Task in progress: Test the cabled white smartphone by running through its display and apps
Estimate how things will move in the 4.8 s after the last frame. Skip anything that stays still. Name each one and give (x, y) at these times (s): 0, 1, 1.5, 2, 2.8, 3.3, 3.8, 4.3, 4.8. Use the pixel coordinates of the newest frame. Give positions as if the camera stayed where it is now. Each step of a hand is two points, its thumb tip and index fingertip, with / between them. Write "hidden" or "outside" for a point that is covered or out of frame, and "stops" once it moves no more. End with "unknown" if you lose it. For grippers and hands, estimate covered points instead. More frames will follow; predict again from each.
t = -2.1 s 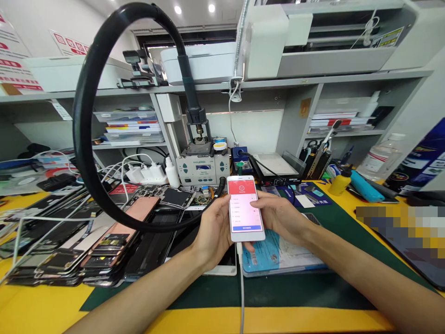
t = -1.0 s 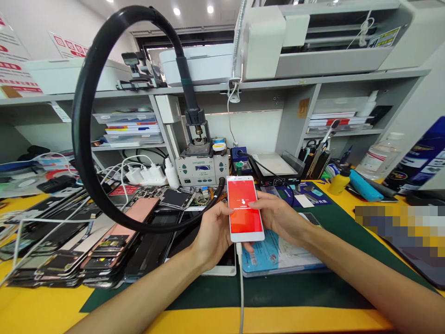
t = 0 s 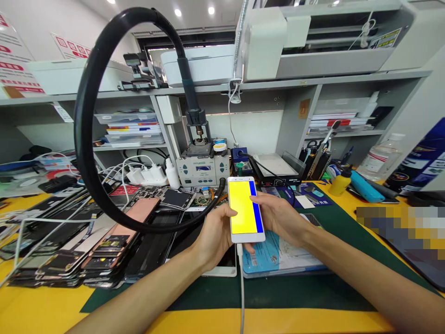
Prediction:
left hand: (239, 211)/(252, 203) (238, 211)/(250, 201) (243, 213)/(251, 208) (248, 217)/(251, 204) (242, 214)/(249, 200) (235, 209)/(250, 199) stops

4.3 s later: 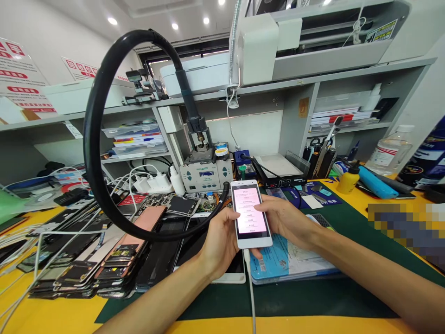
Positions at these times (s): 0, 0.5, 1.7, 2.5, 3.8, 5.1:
left hand: (239, 213)/(255, 202) (238, 212)/(254, 203) (239, 212)/(249, 202) (237, 210)/(252, 202) (236, 211)/(259, 209) (236, 224)/(254, 207)
right hand: (254, 206)/(240, 201) (255, 201)/(242, 200) (255, 198)/(242, 202) (257, 195)/(241, 203) (253, 211)/(238, 198) (254, 218)/(234, 201)

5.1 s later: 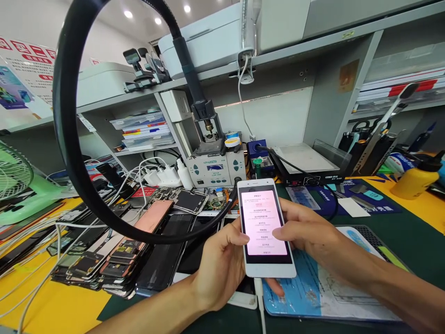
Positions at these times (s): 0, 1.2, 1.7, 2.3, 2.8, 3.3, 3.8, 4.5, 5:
right hand: (272, 234)/(245, 206) (271, 229)/(247, 204) (270, 228)/(246, 205) (268, 225)/(245, 204) (267, 224)/(246, 206) (268, 224)/(250, 213) (268, 224)/(247, 210) (271, 229)/(247, 206) (271, 230)/(246, 204)

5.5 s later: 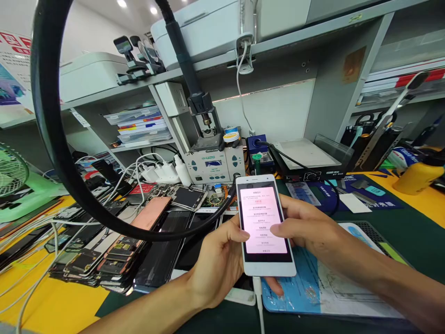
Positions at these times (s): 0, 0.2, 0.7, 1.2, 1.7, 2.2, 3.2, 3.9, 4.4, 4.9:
left hand: (246, 234)/(275, 218) (246, 236)/(274, 217) (245, 234)/(270, 210) (246, 234)/(271, 213) (246, 235)/(270, 210) (246, 234)/(271, 210) (245, 235)/(270, 212) (248, 236)/(275, 220) stops

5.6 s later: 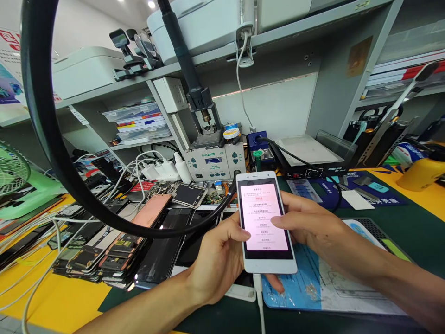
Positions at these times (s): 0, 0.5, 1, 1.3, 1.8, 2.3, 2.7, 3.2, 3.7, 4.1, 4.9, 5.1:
white smartphone: (264, 221) (264, 221) (265, 220) (264, 221) (264, 220) (264, 222) (264, 222) (259, 220) (261, 221) (261, 221) (221, 192) (216, 188)
white charging cable: (261, 305) (261, 305) (261, 305) (261, 305) (261, 305) (261, 305) (261, 305) (261, 305) (261, 305) (261, 305) (252, 303) (250, 305)
left hand: (247, 235)/(274, 216) (247, 235)/(274, 214) (248, 236)/(275, 216) (248, 236)/(277, 217) (247, 232)/(276, 216) (242, 216)/(282, 216) (237, 205)/(273, 199) (230, 197)/(277, 204) (234, 200)/(273, 198) (236, 202)/(270, 197) (202, 178)/(236, 177) (198, 177)/(230, 175)
right hand: (269, 217)/(244, 199) (267, 216)/(243, 199) (266, 218)/(244, 201) (268, 219)/(244, 202) (272, 204)/(246, 196) (273, 208)/(249, 200) (275, 211)/(250, 203) (272, 238)/(249, 204) (273, 208)/(252, 202) (272, 206)/(252, 201) (209, 250)/(226, 263) (216, 229)/(225, 257)

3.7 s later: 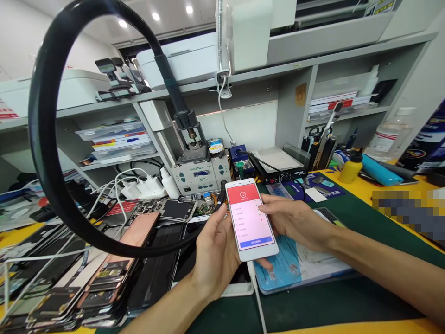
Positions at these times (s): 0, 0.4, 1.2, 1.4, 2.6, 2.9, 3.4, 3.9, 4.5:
white smartphone: (250, 219) (251, 219) (216, 200) (210, 197) (211, 200) (201, 194) (203, 196) (204, 196) (202, 199)
white charging cable: (258, 299) (258, 299) (250, 301) (248, 304) (237, 320) (234, 323) (232, 326) (231, 320) (231, 320)
left hand: (227, 205)/(257, 200) (229, 206)/(255, 199) (199, 189)/(227, 185) (194, 189)/(222, 185) (193, 185)/(218, 189) (187, 182)/(208, 184) (185, 182)/(213, 183) (185, 181)/(213, 180) (193, 191)/(214, 180)
right hand: (259, 206)/(241, 205) (258, 205)/(241, 204) (211, 252)/(226, 261) (214, 233)/(225, 257) (210, 242)/(220, 253) (193, 244)/(200, 249) (187, 260)/(199, 262) (190, 253)/(199, 257) (190, 254)/(200, 256)

